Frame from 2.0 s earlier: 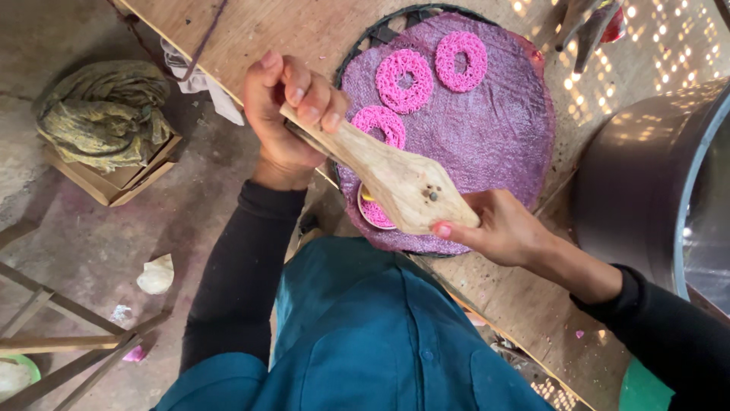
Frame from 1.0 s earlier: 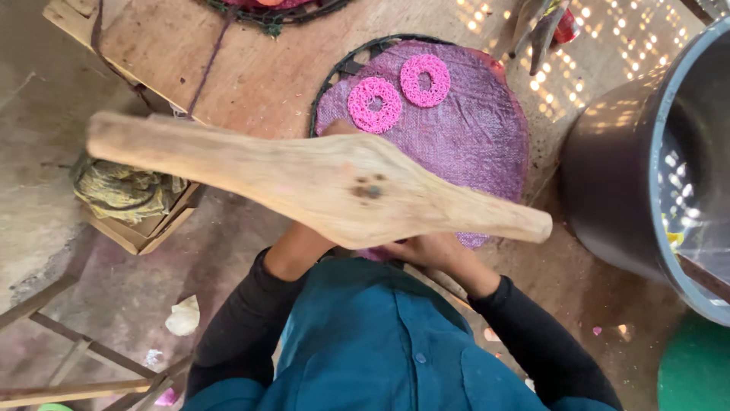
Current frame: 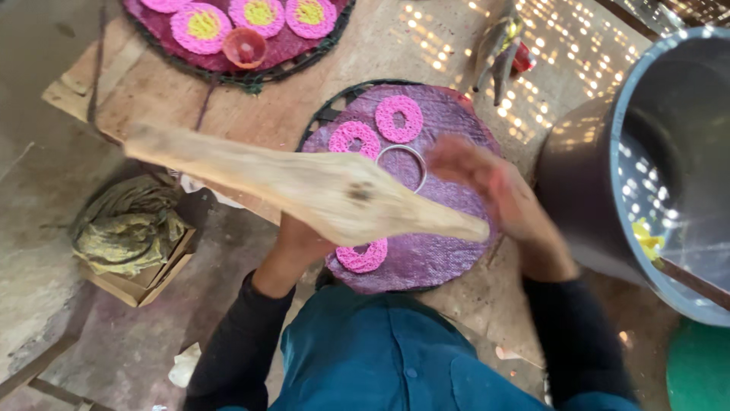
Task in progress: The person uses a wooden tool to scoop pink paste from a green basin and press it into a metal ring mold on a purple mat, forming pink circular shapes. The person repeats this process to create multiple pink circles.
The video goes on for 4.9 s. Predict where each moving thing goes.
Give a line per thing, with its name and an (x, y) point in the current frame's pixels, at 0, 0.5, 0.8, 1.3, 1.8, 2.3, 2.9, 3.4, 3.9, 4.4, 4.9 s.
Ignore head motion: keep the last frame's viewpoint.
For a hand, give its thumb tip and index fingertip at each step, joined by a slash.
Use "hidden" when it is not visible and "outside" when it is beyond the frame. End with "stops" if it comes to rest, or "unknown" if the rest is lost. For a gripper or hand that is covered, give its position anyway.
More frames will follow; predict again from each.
wooden press plunger with white rod: (336, 194) (459, 168) (427, 161) (422, 165) (415, 152) (445, 145) (571, 280) outside outside outside outside
wooden press base with brass barrel: hidden (422, 179) (396, 175) (399, 184) (404, 170) (410, 154) (478, 279) (553, 339) outside outside outside
left hand: (364, 224)/(349, 169) (331, 40)/(365, 68) (310, 59)/(328, 96) (325, 79)/(327, 107) (315, 57)/(315, 94) (419, 172)/(393, 114) (498, 247)/(497, 240) (556, 383)/(583, 356) outside outside outside
right hand: (495, 179)/(444, 142) (508, 212)/(479, 209) (456, 184)/(457, 209) (453, 185)/(482, 219) (436, 182)/(464, 190) (471, 180)/(479, 189) (617, 209)/(631, 180) (690, 403)/(713, 376) outside outside outside

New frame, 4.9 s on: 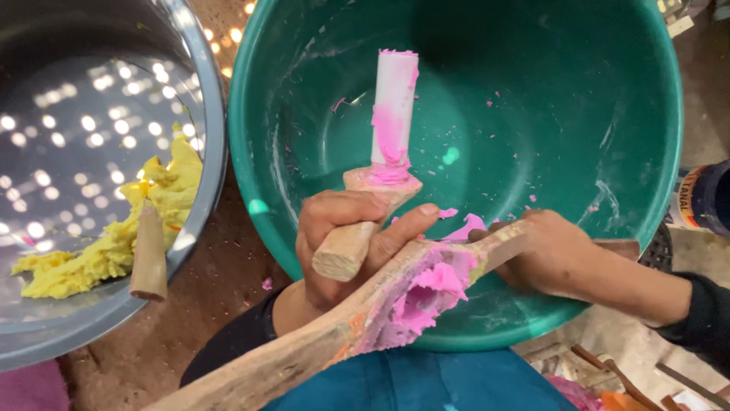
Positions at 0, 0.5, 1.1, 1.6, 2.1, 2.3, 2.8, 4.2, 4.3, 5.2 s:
wooden press plunger with white rod: (384, 177) (369, 193) (360, 154) (357, 138) (356, 114) (380, 125) (389, 118) outside outside outside
wooden press base with brass barrel: (411, 295) (398, 299) (401, 252) (410, 228) (408, 197) (432, 211) (414, 214) outside outside outside
wooden-handled spatula: (553, 245) (538, 271) (614, 308) (573, 302) (612, 272) (637, 284) (561, 248) (437, 355) (437, 355) hidden
left hand: (434, 236)/(427, 212) (420, 243)/(407, 212) (423, 238)/(421, 196) (431, 217)/(433, 183) (448, 187)/(428, 163) (466, 197)/(444, 184) (463, 186)/(419, 162) outside outside outside
right hand: (496, 255)/(463, 240) (453, 268)/(451, 259) (648, 322)/(627, 284) (521, 291)/(489, 252) (610, 294)/(606, 252) (557, 273)/(520, 231) (557, 264)/(568, 241) outside outside outside

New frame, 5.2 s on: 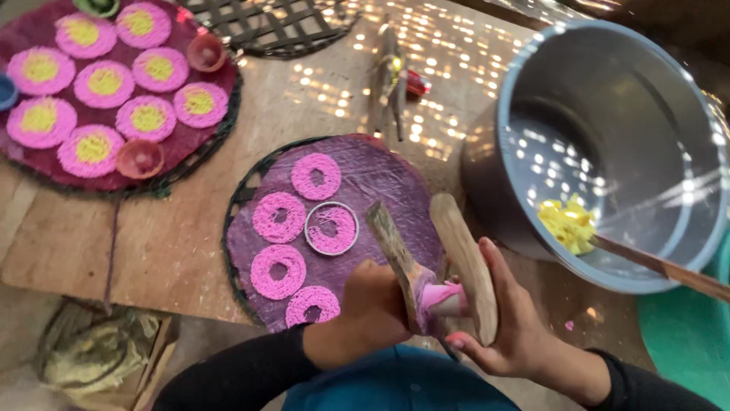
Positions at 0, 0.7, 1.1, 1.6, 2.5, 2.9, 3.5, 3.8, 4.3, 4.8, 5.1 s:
wooden press plunger with white rod: (465, 274) (398, 157) (377, 176) (349, 184) (289, 168) (216, 203) (204, 200) (337, 206) (410, 237) (377, 241) (392, 243)
wooden press base with brass barrel: (419, 295) (359, 185) (348, 197) (320, 204) (261, 214) (225, 255) (224, 248) (296, 234) (368, 255) (350, 261) (368, 262)
metal ring mold: (331, 228) (331, 228) (331, 228) (331, 228) hidden hidden (362, 254) (354, 259) stops
left hand: (441, 317)/(426, 292) (194, 99)/(281, 50) (251, 101)/(276, 99) (214, 107)/(244, 105) (300, 207)/(280, 166) (172, 227)/(222, 194) (167, 226)/(213, 192) (339, 234)/(315, 218) (225, 173)/(306, 144) (252, 174)/(270, 202) (276, 177)/(288, 203)
right hand: (450, 335)/(489, 239) (488, 204)/(457, 205) (441, 216)/(436, 217) (397, 223)/(409, 237) (381, 226)/(374, 202) (341, 237)/(332, 185) (366, 284)/(377, 224) (472, 216)/(427, 181) (491, 285)/(452, 262) (422, 271)/(434, 273) (433, 268)/(451, 279)

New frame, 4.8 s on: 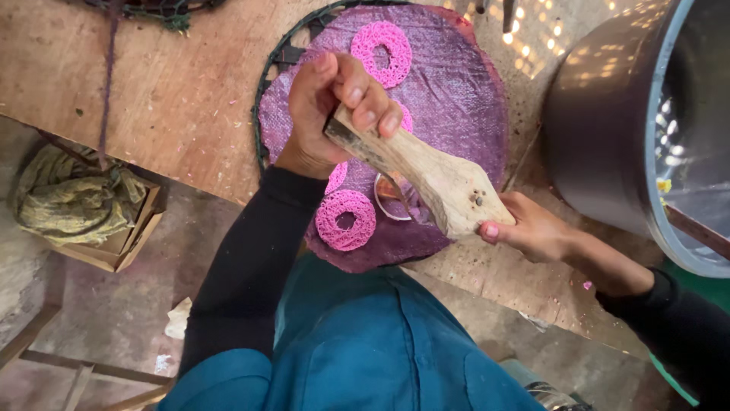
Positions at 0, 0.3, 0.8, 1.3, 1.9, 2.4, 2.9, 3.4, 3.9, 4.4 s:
wooden press plunger with white rod: (451, 185) (466, 191) (427, 176) (491, 191) (338, 132) (348, 120) (366, 133) (578, 180) (580, 180) (506, 195)
wooden press base with brass barrel: (411, 200) (430, 205) (389, 184) (451, 198) (402, 191) (355, 184) (443, 191) (521, 197) (533, 189) (462, 187)
metal ring mold: (400, 193) (400, 193) (400, 193) (400, 193) (402, 199) (410, 195) (380, 225) stops
round woven tray with purple mat: (382, 137) (382, 137) (382, 137) (382, 137) (382, 137) (382, 137) (382, 137) (382, 137) (375, 127) (363, 137)
left hand: (324, 53)/(343, 102) (344, 66)/(357, 108) (285, 30)/(306, 86) (440, 189)/(451, 91) (383, 177)/(382, 145) (389, 172)/(373, 126) (399, 177)/(398, 131) (479, 248)/(479, 234) (420, 262)/(426, 239) (390, 240)/(356, 178)
right hand: (484, 229)/(481, 227) (501, 230)/(502, 241) (458, 221)/(470, 213) (523, 247)/(516, 231) (408, 230)/(420, 170) (420, 227)/(433, 166) (485, 232)/(528, 157) (542, 300)/(512, 254) (561, 286)/(527, 241) (526, 278)/(503, 249)

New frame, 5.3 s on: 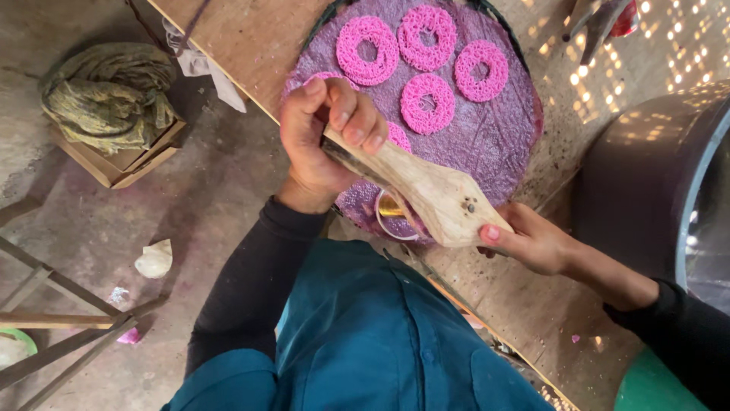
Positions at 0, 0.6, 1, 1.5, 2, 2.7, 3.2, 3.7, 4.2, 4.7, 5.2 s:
wooden press plunger with white rod: (439, 200) (450, 188) (421, 194) (451, 196) (475, 184) (709, 387) outside outside outside outside outside
wooden press base with brass barrel: (401, 208) (399, 180) (382, 200) (408, 190) (431, 176) (532, 274) (603, 339) outside outside outside outside
left hand: (311, 83)/(331, 126) (324, 76)/(334, 117) (268, 68)/(294, 115) (401, 180)/(412, 171) (383, 212)/(402, 192) (568, 299)/(611, 269) (585, 358)/(611, 341) outside outside outside outside
right hand: (484, 232)/(481, 246) (484, 220)/(497, 216) (456, 229)/(464, 230) (488, 236)/(482, 228) (513, 233)/(499, 219) outside outside outside outside outside outside

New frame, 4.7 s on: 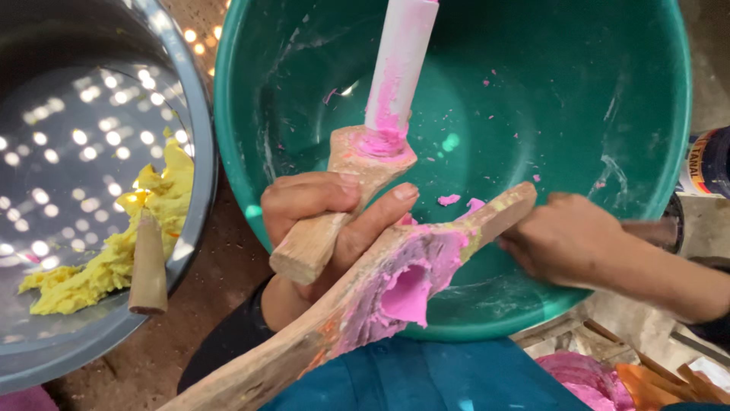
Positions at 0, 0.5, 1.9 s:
wooden press plunger with white rod: (374, 148) (369, 155) (319, 141)
wooden press base with brass barrel: (399, 285) (386, 277) (341, 232)
wooden-handled spatula: (570, 232) (525, 276) (517, 287)
left hand: (420, 216)/(402, 192) (403, 186)/(360, 165) (360, 198)/(339, 152)
right hand: (507, 249)/(515, 237) (519, 296)/(495, 268) (507, 304)/(493, 273)

